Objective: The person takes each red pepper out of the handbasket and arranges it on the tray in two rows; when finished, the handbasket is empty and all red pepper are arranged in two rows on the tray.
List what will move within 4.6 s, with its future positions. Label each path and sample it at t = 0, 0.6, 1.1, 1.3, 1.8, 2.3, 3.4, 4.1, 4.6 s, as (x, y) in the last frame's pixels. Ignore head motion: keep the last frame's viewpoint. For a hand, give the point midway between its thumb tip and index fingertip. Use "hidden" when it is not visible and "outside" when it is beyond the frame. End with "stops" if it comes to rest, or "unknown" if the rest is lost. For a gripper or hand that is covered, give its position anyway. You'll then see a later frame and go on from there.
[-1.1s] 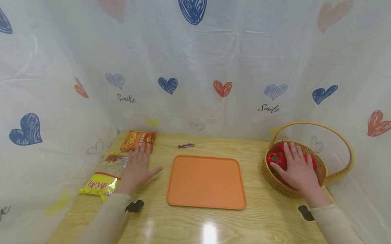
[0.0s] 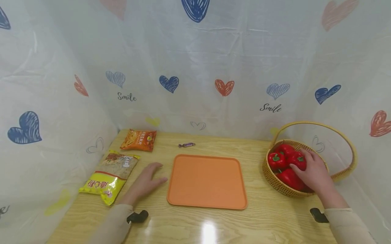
red bell pepper: (298, 161) (298, 161) (298, 161) (298, 161) (299, 158) (299, 156) (285, 156) (269, 158) (258, 158)
left hand: (162, 173) (167, 176) (169, 177) (170, 177) unknown
right hand: (297, 158) (298, 161) (298, 161) (298, 161) (298, 157) (297, 155) (284, 156) (268, 157) (258, 158)

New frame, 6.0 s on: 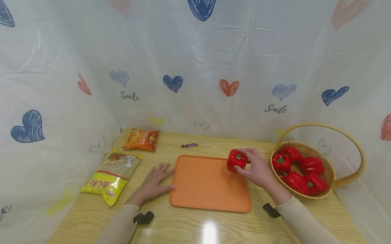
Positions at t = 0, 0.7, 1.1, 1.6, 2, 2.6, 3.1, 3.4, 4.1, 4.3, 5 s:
red bell pepper: (237, 161) (225, 160) (216, 161) (204, 160) (197, 157) (188, 159) stops
right hand: (235, 160) (223, 159) (214, 161) (201, 160) (193, 157) (184, 158) (182, 159) (182, 159) (186, 158) (188, 158) (204, 157)

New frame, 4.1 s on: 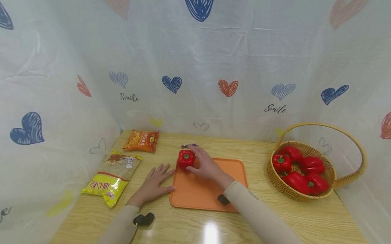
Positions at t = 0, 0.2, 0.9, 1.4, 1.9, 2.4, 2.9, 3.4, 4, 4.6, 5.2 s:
right hand: (185, 159) (188, 158) (203, 157) (214, 161) (225, 163) (238, 163) (256, 160) (274, 159) (278, 160) (276, 163) (277, 164)

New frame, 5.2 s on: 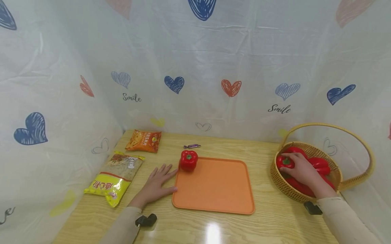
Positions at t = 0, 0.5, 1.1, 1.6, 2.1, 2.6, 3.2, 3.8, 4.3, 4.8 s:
red bell pepper: (285, 163) (286, 162) (290, 162) (292, 161) (290, 161) (283, 162) (270, 165) (253, 166) (239, 165) (227, 164)
right hand: (281, 165) (283, 164) (287, 162) (288, 161) (287, 161) (280, 161) (267, 164) (249, 166) (235, 165) (222, 164)

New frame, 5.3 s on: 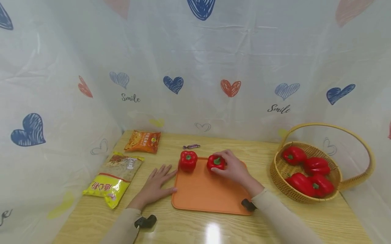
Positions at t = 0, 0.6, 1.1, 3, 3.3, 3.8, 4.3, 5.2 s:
right hand: (211, 164) (205, 163) (205, 162) (230, 164) (238, 164) (253, 163) (269, 162) (292, 172)

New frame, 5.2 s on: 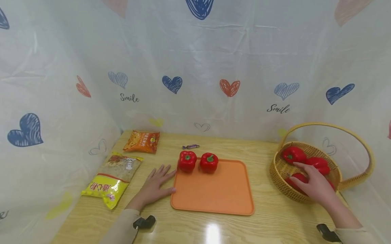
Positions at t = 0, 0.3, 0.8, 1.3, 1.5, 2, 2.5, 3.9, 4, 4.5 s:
red bell pepper: (298, 181) (298, 181) (298, 181) (294, 179) (294, 177) (294, 174) (294, 175) (290, 168) (290, 167) (288, 163)

